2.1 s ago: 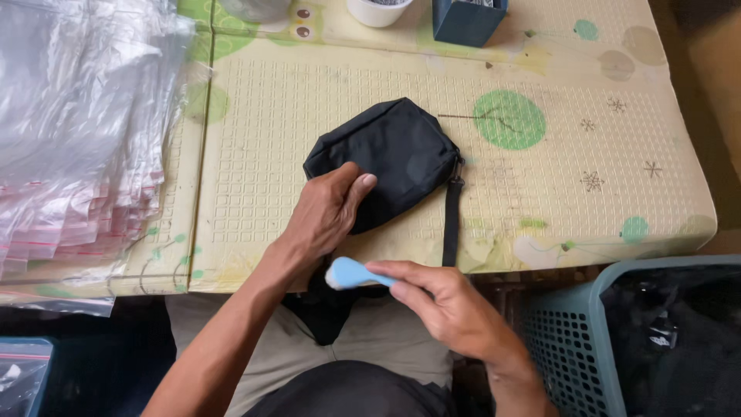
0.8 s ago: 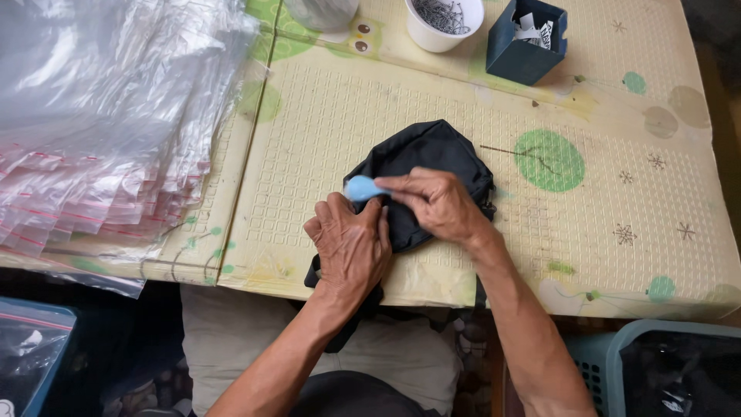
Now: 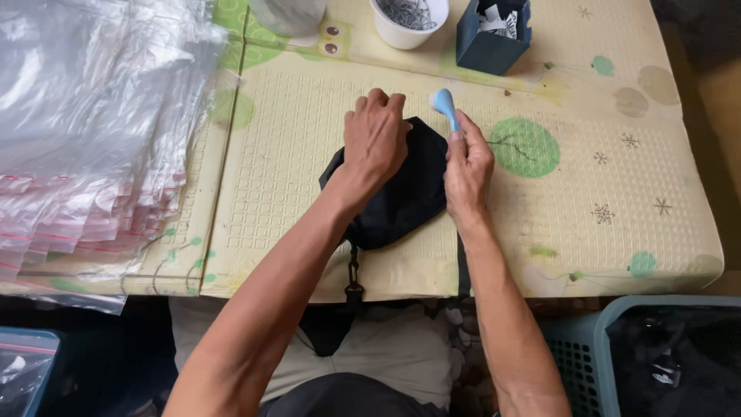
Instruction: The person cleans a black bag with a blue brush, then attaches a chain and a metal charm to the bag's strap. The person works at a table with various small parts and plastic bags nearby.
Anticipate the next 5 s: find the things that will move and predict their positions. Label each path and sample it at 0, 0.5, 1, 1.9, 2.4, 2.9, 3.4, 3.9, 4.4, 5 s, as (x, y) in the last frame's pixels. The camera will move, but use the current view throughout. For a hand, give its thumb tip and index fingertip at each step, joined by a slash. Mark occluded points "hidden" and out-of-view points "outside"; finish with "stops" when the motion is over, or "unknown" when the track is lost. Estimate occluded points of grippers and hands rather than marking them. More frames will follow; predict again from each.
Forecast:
black shoulder bag with white patch: (391, 185) (392, 187) (394, 185) (386, 201) (550, 138) (406, 160) (397, 156) stops
small light blue brush: (450, 114) (434, 111) (459, 131) (544, 207) (570, 217) (585, 206) (475, 192) (412, 148) (350, 129) (357, 113)
left hand: (406, 128)/(399, 111) (412, 136)/(405, 139) (414, 146)/(395, 134) (465, 165)/(454, 160) (565, 110)/(582, 85) (367, 183)/(345, 135) (354, 203)/(339, 161) (350, 198)/(317, 141) (342, 188)/(325, 177) (344, 187)/(327, 177)
right hand: (457, 135)/(456, 114) (448, 122)/(442, 107) (475, 144)/(458, 129) (539, 224)/(531, 221) (561, 233)/(548, 232) (566, 237)/(587, 213) (487, 227)/(480, 195) (425, 174)/(413, 145) (364, 148)/(351, 114) (380, 136)/(365, 103)

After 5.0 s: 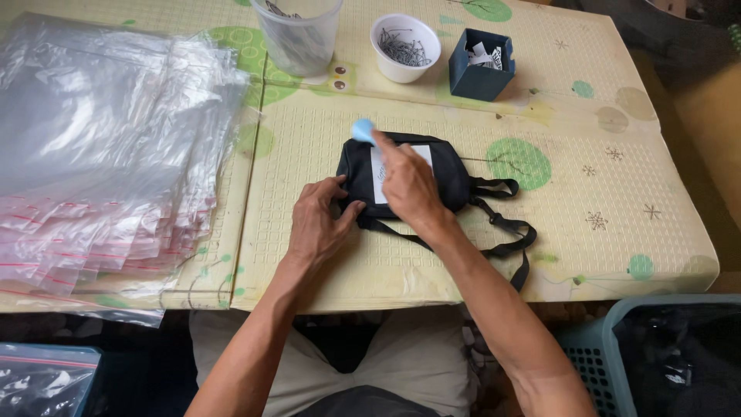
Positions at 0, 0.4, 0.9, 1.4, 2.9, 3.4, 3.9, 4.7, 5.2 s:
small light blue brush: (370, 138) (472, 137) (481, 141) (475, 148) (389, 201) (373, 197) (352, 182) (380, 210) (426, 216)
left hand: (361, 203)/(345, 196) (361, 204)/(345, 197) (361, 203)/(344, 196) (364, 204)/(346, 196) (361, 205)/(344, 196) (360, 207)/(342, 195) (357, 205)/(339, 198) (348, 208)/(344, 194) (334, 204)/(339, 194)
right hand: (391, 157)/(377, 129) (475, 163)/(473, 134) (488, 171)/(485, 141) (485, 168)/(477, 143) (403, 240)/(391, 199) (386, 220)/(375, 188) (365, 200)/(348, 175) (394, 231)/(386, 203) (445, 247)/(433, 213)

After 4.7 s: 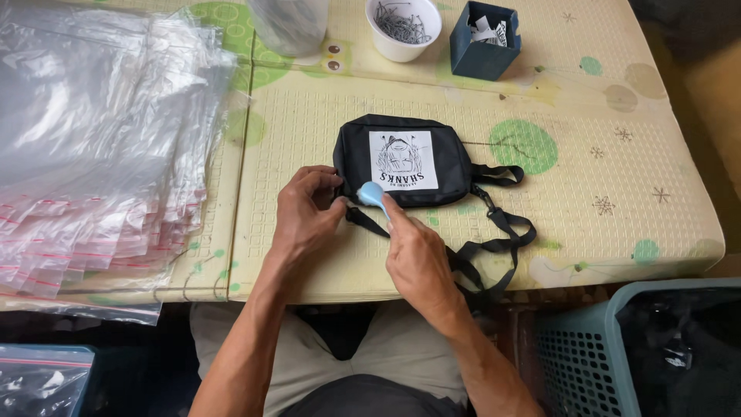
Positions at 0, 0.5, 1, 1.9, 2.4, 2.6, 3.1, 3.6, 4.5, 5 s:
small light blue brush: (379, 202) (427, 206) (490, 188) (496, 190) (519, 212) (498, 213) (495, 217) (442, 200) (373, 205) (499, 197)
left hand: (345, 199)/(341, 184) (330, 195)/(335, 185) (448, 173)/(447, 154) (452, 187)/(446, 150) (452, 187)/(447, 153) (452, 186)/(448, 153) (446, 209)/(443, 179) (442, 160)/(428, 165) (437, 157)/(421, 163) (434, 155)/(418, 166)
right hand: (394, 223)/(384, 193) (447, 238)/(434, 203) (500, 217)/(492, 184) (513, 211)/(492, 191) (540, 234)/(516, 204) (515, 241)/(497, 212) (509, 240)/(494, 215) (462, 229)/(443, 201) (384, 226)/(371, 197) (508, 229)/(505, 198)

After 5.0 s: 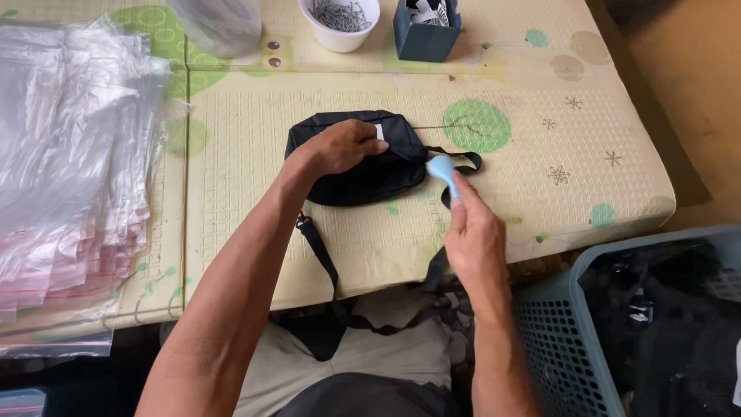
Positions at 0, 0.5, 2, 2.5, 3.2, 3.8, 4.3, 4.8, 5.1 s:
small light blue brush: (448, 178) (338, 213) (357, 191) (473, 184) (511, 162) (500, 170) (503, 171) (508, 177) (508, 177)
left hand: (385, 143)/(372, 156) (373, 132)/(366, 146) (380, 135)/(370, 147) (383, 149)/(374, 162) (314, 206)/(307, 180) (312, 202)/(309, 187) (314, 194)/(308, 187) (299, 200)/(307, 185) (292, 202)/(306, 182)
right hand: (459, 210)/(455, 179) (361, 236)/(336, 202) (364, 208)/(356, 183) (481, 211)/(479, 184) (518, 181)/(517, 170) (503, 187)/(507, 176) (506, 178)/(520, 167) (323, 201)/(309, 199) (312, 208)/(318, 201)

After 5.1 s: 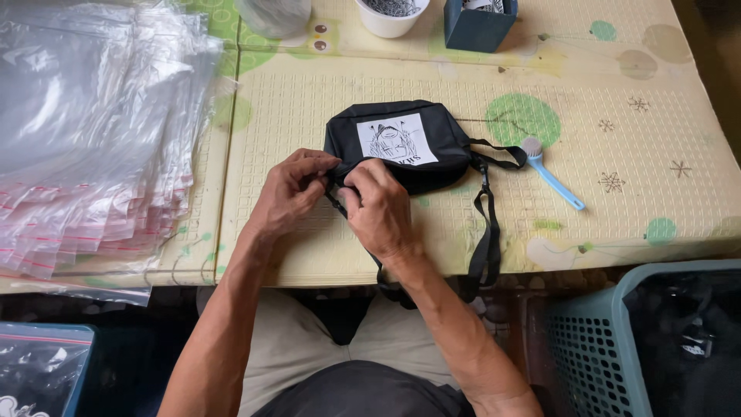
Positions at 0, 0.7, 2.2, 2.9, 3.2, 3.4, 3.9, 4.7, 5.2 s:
left hand: (323, 182)/(338, 163) (327, 184)/(338, 168) (415, 177)/(410, 177) (412, 168)/(410, 164) (414, 172)/(412, 168) (413, 169)/(410, 168) (413, 170)/(409, 170) (429, 202)/(435, 207) (415, 198)/(424, 188)
right hand: (341, 189)/(348, 182) (344, 182)/(345, 189) (464, 207)/(474, 204) (431, 172)/(442, 168) (442, 171)/(465, 142) (439, 197)/(478, 176) (432, 170)/(448, 168) (460, 235)/(472, 219) (520, 278)/(521, 266)

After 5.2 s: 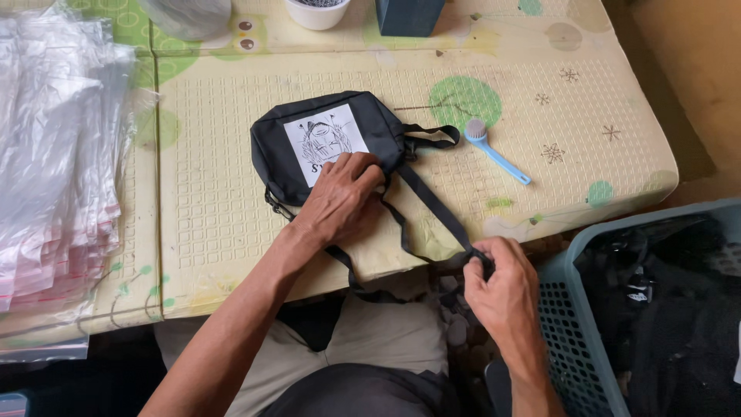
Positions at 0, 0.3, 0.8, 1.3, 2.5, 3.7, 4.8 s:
left hand: (365, 196)/(373, 185) (369, 186)/(369, 181) (348, 160)/(362, 151) (355, 167)/(387, 143) (413, 181)/(418, 181) (364, 161)/(362, 162) (371, 162)/(367, 160)
right hand: (477, 261)/(477, 249) (482, 288)/(481, 279) (481, 300)/(487, 295) (529, 329)/(529, 311) (496, 239)/(502, 230) (399, 180)/(400, 171) (414, 211)/(428, 186)

